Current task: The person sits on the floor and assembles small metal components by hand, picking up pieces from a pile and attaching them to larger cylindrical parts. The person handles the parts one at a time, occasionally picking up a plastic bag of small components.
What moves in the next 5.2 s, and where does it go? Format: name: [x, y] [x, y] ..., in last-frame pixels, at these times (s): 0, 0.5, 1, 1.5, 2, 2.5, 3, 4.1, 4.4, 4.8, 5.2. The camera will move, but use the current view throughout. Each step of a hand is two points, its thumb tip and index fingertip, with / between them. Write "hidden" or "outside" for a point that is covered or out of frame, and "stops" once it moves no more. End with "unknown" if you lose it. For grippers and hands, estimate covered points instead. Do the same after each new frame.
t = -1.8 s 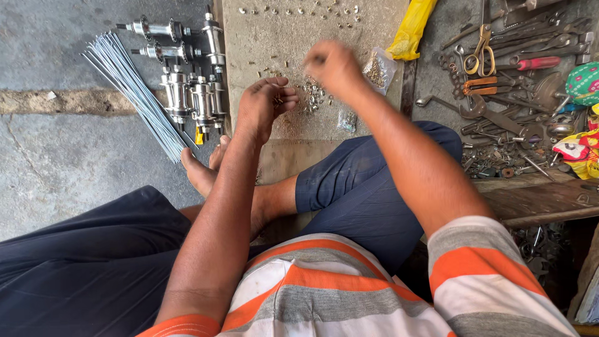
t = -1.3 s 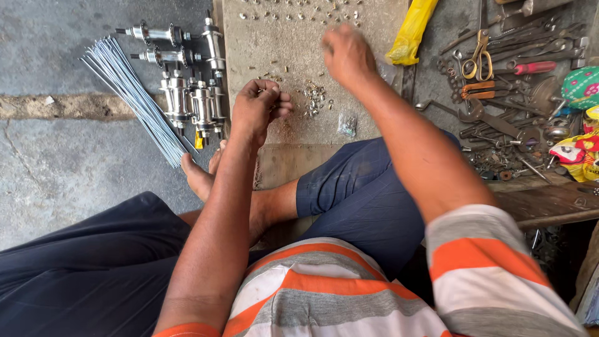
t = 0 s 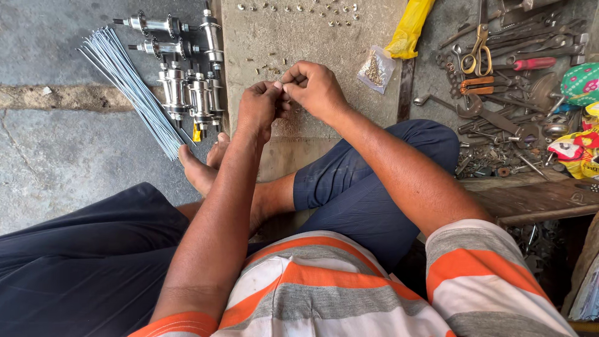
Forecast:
small metal nipple and washer: hidden hidden hidden [315, 75] [290, 85] [284, 90] hidden hidden hidden hidden hidden
small metal nipple and washer: hidden hidden hidden hidden hidden hidden hidden [292, 96] [291, 95] [316, 66] hidden
left hand: [278, 83]/[284, 90] [276, 87]/[280, 86] [280, 89]/[282, 87] [285, 90]/[286, 86] [284, 86]/[286, 90] [278, 88]/[287, 90] [270, 83]/[275, 89] [291, 96]/[288, 91] [290, 96]/[287, 93] [281, 94]/[287, 86] [272, 85]/[275, 83]
right hand: [286, 87]/[287, 84] [330, 31]/[333, 27] [330, 92]/[329, 84] [318, 80]/[319, 75] [294, 85]/[294, 81] [289, 92]/[292, 88] [320, 29]/[323, 24] [297, 96]/[296, 93] [296, 96]/[294, 93] [322, 67]/[322, 63] [373, 10]/[377, 7]

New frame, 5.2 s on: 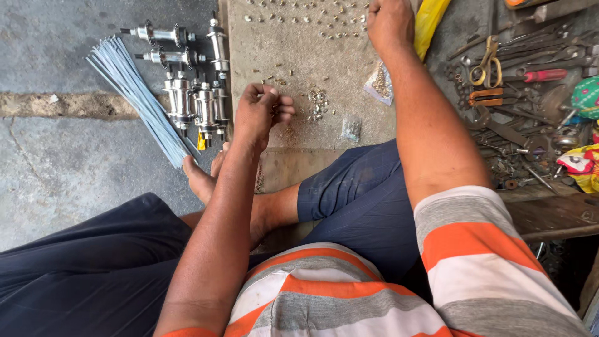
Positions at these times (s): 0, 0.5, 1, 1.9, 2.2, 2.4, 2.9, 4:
small metal nipple and washer: hidden hidden [299, 96] [313, 53] hidden hidden hidden hidden
left hand: [273, 89]/[275, 88] [277, 88]/[283, 87] [289, 99]/[288, 91] [278, 100]/[283, 91] [269, 87]/[271, 87] [272, 83]/[272, 88] [277, 89]/[278, 88] [279, 95]/[282, 88]
right hand: [373, 15]/[376, 12] [325, 104]/[326, 94] [303, 98]/[306, 93] [313, 55]/[312, 52] [311, 26]/[314, 23] [316, 52]/[316, 44] [323, 94]/[321, 89] [297, 87]/[297, 84]

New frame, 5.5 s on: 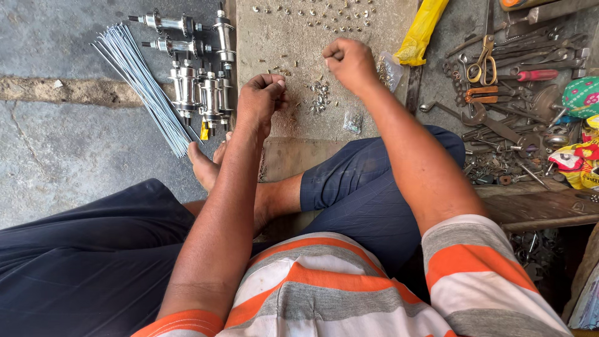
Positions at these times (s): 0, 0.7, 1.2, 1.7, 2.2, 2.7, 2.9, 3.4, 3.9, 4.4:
small metal nipple and washer: hidden hidden hidden hidden hidden [283, 83] [279, 83] [299, 45] hidden hidden
left hand: [283, 82]/[283, 81] [291, 86]/[284, 80] [274, 80]/[279, 78] [268, 85]/[277, 79] [282, 84]/[283, 84] [278, 80]/[281, 86] [274, 78]/[277, 86] [273, 88]/[280, 83] [270, 88]/[273, 77] [280, 83]/[280, 82]
right hand: [327, 61]/[325, 56] [298, 89]/[297, 84] [309, 26]/[311, 24] [316, 93]/[318, 86] [311, 89]/[313, 84] [288, 81]/[286, 80] [282, 83]/[282, 80] [298, 45]/[299, 44] [311, 57]/[313, 54] [323, 86]/[319, 81]

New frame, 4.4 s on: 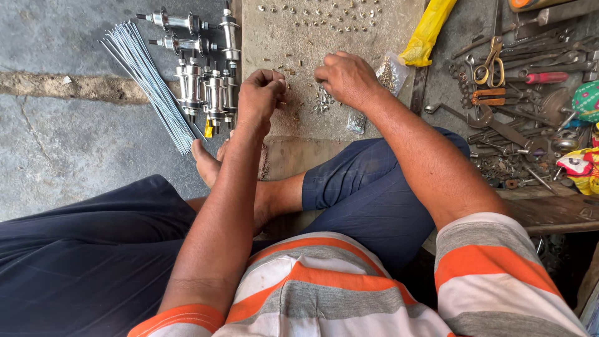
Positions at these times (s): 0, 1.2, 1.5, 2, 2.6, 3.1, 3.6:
small metal nipple and washer: hidden hidden hidden hidden [286, 82] [284, 82] [334, 38]
right hand: [325, 85]/[321, 80] [323, 47]/[322, 44] [324, 39]/[327, 34] [320, 90]/[321, 84] [292, 84]/[289, 80] [294, 86]/[297, 81] [333, 47]/[336, 42]

